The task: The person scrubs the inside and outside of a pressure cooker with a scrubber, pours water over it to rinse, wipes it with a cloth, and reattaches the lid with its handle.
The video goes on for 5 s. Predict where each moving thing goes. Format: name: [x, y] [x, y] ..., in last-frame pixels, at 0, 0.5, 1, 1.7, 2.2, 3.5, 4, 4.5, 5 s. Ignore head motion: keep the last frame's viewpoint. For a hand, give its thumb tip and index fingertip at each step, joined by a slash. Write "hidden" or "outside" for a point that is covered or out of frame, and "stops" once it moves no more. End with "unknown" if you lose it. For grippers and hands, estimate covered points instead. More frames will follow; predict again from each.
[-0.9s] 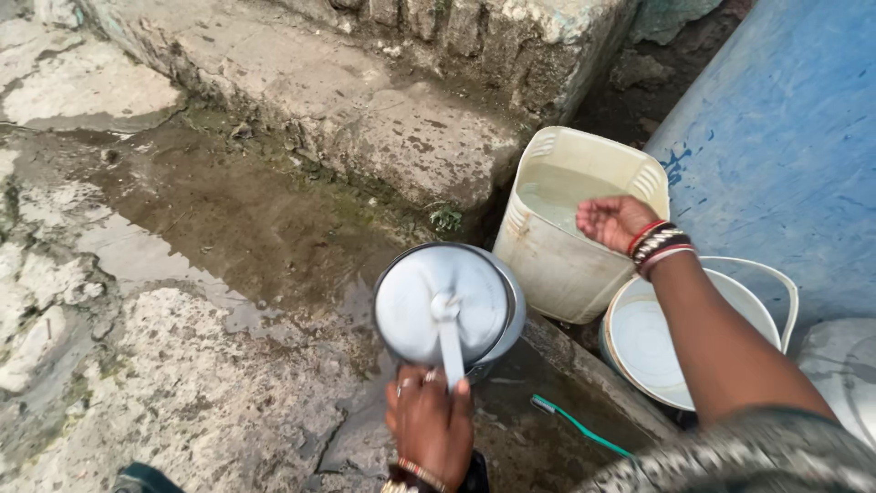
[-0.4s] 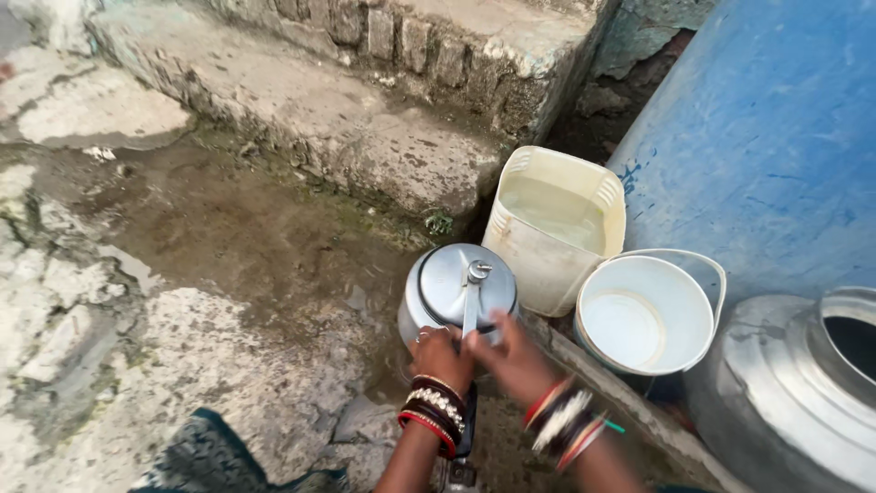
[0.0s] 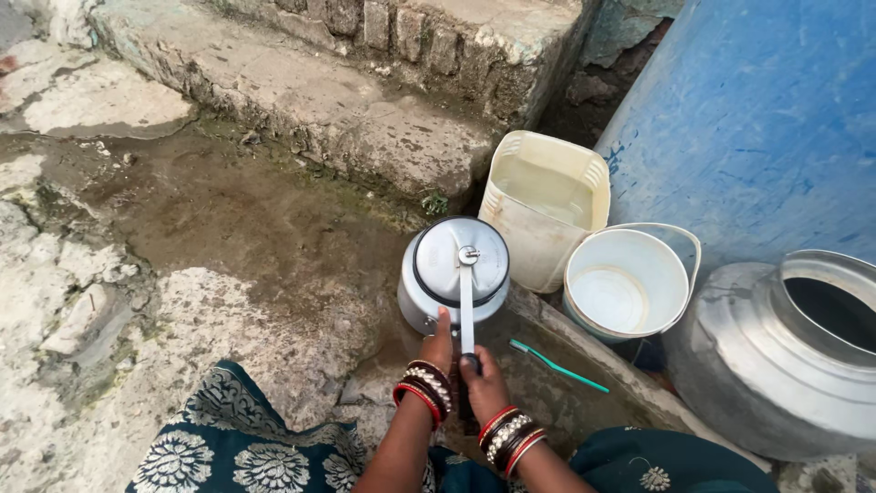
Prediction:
aluminium pressure cooker pot: [449, 285] [432, 266] [473, 213] [468, 205] [434, 262] [482, 308] stops
pressure cooker lid with black handle: [461, 262] [481, 262] [555, 267] [564, 272] [527, 250] [505, 291] [497, 295] stops
left hand: [446, 309]/[452, 339] [464, 318]/[444, 332] [461, 310]/[435, 302] [441, 305]/[420, 292] [444, 308]/[437, 327] [476, 331]/[504, 357] [488, 337]/[507, 365] [496, 344]/[506, 361] [492, 336]/[501, 347]
right hand: [464, 355]/[461, 347] [502, 352]/[484, 372] [527, 358]/[499, 386] [527, 355]/[505, 382] [532, 344]/[510, 373] [499, 379]/[495, 356] [490, 381]/[484, 348] [513, 382]/[522, 345] [565, 411]/[560, 380]

